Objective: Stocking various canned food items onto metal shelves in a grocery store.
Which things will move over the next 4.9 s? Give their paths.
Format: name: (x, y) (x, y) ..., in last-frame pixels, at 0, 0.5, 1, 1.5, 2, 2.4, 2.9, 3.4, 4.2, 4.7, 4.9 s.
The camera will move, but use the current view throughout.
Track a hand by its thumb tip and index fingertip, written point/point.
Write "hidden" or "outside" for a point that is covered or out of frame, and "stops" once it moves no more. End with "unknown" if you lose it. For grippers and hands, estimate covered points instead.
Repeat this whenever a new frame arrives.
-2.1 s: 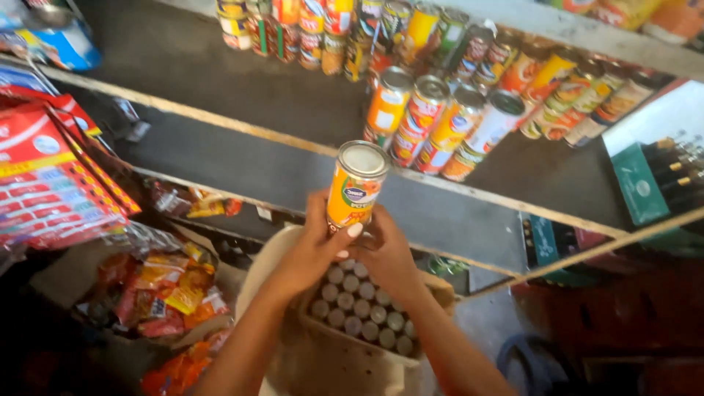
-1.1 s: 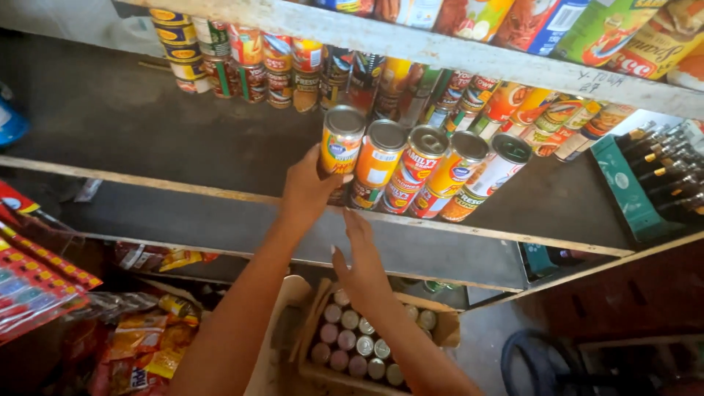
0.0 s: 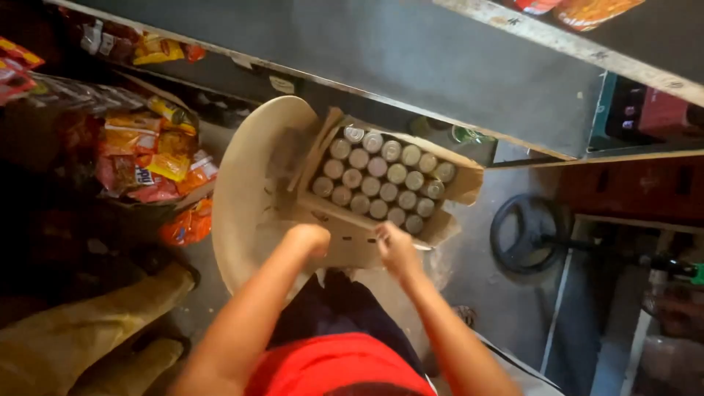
yellow 555 Spanish sardines can: hidden hidden (321, 215) (375, 229) (466, 297) (484, 318) (482, 309) (473, 314) (428, 245) (489, 267) (498, 262)
orange-label can: hidden hidden hidden (423, 188) (526, 231) (551, 267) (619, 317) (550, 357) (560, 269) (475, 293) (481, 296)
left hand: (323, 254)/(319, 253) (304, 208)/(298, 199) (330, 218)/(310, 203) (385, 239)/(363, 212) (484, 324)/(480, 257) (524, 360)/(513, 283) (510, 361)/(501, 275) (508, 362)/(511, 282) (441, 275)/(436, 198) (492, 290)/(481, 202) (493, 287)/(483, 199)
right hand: (381, 237)/(378, 232) (382, 208)/(373, 193) (368, 196)/(360, 182) (446, 195)/(436, 176) (600, 254)/(585, 203) (574, 313)/(613, 242) (616, 363)/(700, 353) outside/(561, 395) (542, 297)/(601, 237) (456, 314)/(481, 246) (461, 313)/(493, 250)

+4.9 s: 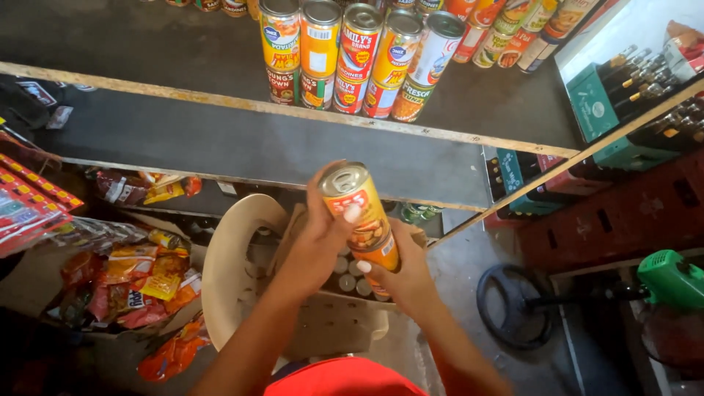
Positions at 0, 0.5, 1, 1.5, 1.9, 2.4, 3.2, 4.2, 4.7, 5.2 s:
yellow 555 Spanish sardines can: (356, 206) (498, 152) (531, 58) (502, 46) (490, 40) (476, 26) stops
orange-label can: (380, 262) (437, 196) (482, 114) (468, 98) (458, 92) (445, 81) stops
red Family's sardines can: hidden hidden hidden hidden hidden hidden hidden (355, 219) (359, 210) (370, 209)
red Family's sardines can: hidden hidden hidden hidden hidden hidden hidden (382, 218) (408, 173) (386, 171)
left hand: (347, 207)/(335, 170) (258, 218)/(257, 207) (430, 147)/(435, 110) (476, 125)/(460, 94) (469, 114)/(449, 84) (349, 179)/(345, 173) (347, 255)/(345, 257) (356, 234)/(344, 207) (377, 211)/(359, 188) (396, 210)/(367, 180)
right hand: (360, 263)/(373, 222) (437, 200)/(459, 173) (481, 117)/(506, 93) (461, 102)/(475, 76) (448, 100)/(460, 72) (439, 177)/(444, 165) (364, 262)/(360, 257) (391, 224)/(396, 206) (422, 157)/(413, 145) (400, 165)/(397, 139)

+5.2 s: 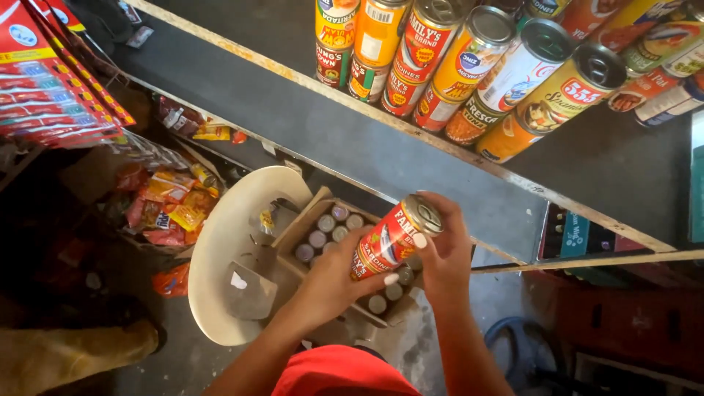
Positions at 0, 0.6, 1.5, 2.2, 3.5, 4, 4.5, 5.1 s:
red Family's sardines can: (366, 265) (378, 240) (577, 169) (543, 157) hidden hidden (548, 177) (548, 177)
red Family's sardines can: (398, 231) (411, 209) (637, 127) (584, 126) hidden hidden (618, 147) (618, 147)
red Family's sardines can: hidden hidden hidden hidden hidden hidden (380, 232) (373, 213)
left hand: (394, 280)/(377, 230) (398, 252)/(387, 208) (598, 186)/(592, 140) (555, 202)/(548, 147) (331, 259)/(331, 250) (334, 270)/(328, 257) (320, 258)/(310, 211) (353, 272)/(341, 210)
right hand: (414, 233)/(426, 197) (395, 268)/(410, 216) (576, 171)/(608, 140) (536, 172)/(559, 137) (373, 300)/(376, 297) (378, 308)/(378, 295) (392, 249)/(400, 225) (402, 209)/(408, 170)

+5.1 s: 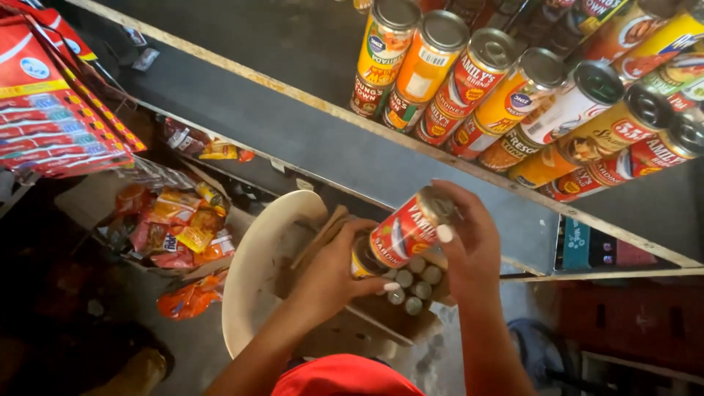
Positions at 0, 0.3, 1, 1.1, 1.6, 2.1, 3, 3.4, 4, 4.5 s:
yellow-orange pull-tab can: (367, 257) (367, 264) (315, 224) (323, 222) (338, 225) (364, 202) (368, 242) (375, 245) (420, 244) (601, 240)
red Family's sardines can: (410, 228) (399, 236) (391, 259) (377, 264) (377, 274) (377, 277) (432, 209) (414, 208) (464, 213) (665, 205)
left hand: (392, 285)/(375, 225) (393, 288)/(373, 233) (301, 210)/(298, 173) (306, 213)/(303, 173) (337, 218)/(324, 175) (357, 201)/(351, 162) (395, 275)/(376, 207) (403, 275)/(376, 208) (453, 279)/(443, 209) (681, 265)/(685, 205)
right hand: (441, 224)/(443, 185) (414, 244)/(420, 197) (382, 263)/(394, 226) (361, 275)/(374, 231) (354, 282)/(367, 237) (385, 254)/(370, 231) (416, 251)/(383, 228) (405, 255)/(372, 230) (419, 293)/(454, 226) (608, 254)/(660, 225)

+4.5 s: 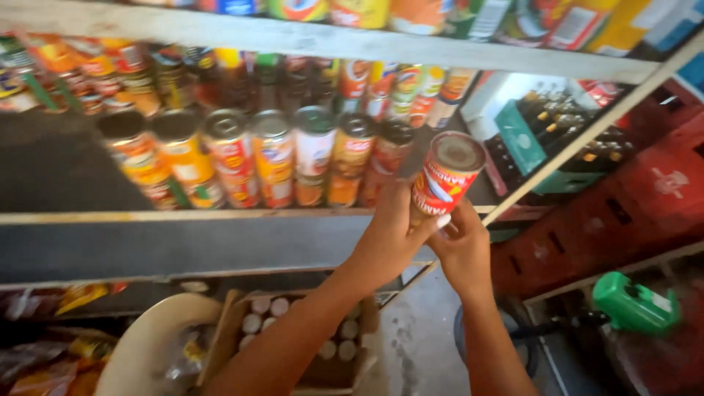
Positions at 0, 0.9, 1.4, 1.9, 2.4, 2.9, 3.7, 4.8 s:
yellow-orange pull-tab can: (427, 218) (424, 179) (420, 180) (416, 187) stops
red Family's sardines can: (447, 174) (474, 105) (466, 113) (343, 181) stops
open cardboard box of cans: (299, 343) (299, 343) (299, 343) (299, 343) (298, 339) (299, 360) (305, 376) (305, 376)
left hand: (444, 221)/(426, 178) (456, 210)/(424, 163) (445, 227)/(412, 180) (303, 308)/(302, 295) outside/(285, 386) outside (286, 364)/(282, 362) (221, 377)/(163, 333)
right hand: (420, 231)/(438, 193) (421, 190)/(430, 158) (413, 195)/(423, 163) (371, 307)/(367, 287) (351, 360)/(345, 344) (326, 351)/(320, 340) (333, 362)/(327, 345) (208, 338)/(227, 251)

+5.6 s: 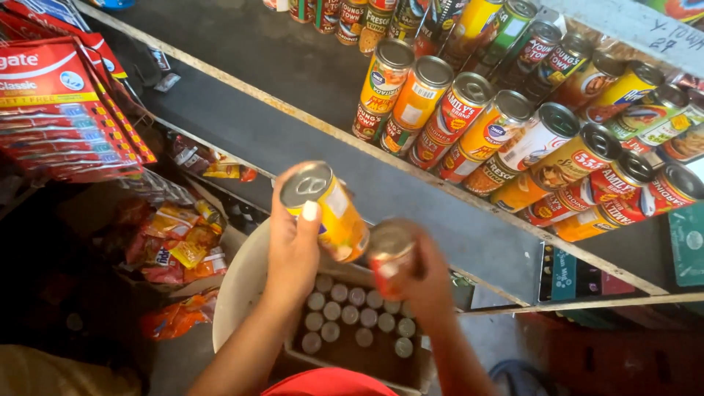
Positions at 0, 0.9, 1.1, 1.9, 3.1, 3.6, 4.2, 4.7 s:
yellow Argentina corned beef can: (326, 212) (355, 197) (358, 189) (404, 232) (408, 260) (428, 253) (541, 261) (578, 271)
red Family's sardines can: (393, 259) (367, 271) (366, 260) (512, 207) (461, 219) (465, 199) (596, 236) outside
left hand: (320, 201)/(316, 170) (362, 228)/(355, 190) (365, 238)/(362, 202) (389, 271)/(385, 216) (405, 292)/(403, 236) (427, 283)/(423, 228) (526, 286)/(536, 235) (572, 294)/(577, 254)
right hand: (398, 262)/(406, 222) (374, 256)/(377, 221) (364, 254)/(382, 217) (480, 226)/(485, 212) (500, 248)/(420, 225) (470, 265)/(490, 220) (563, 276)/(595, 246) outside

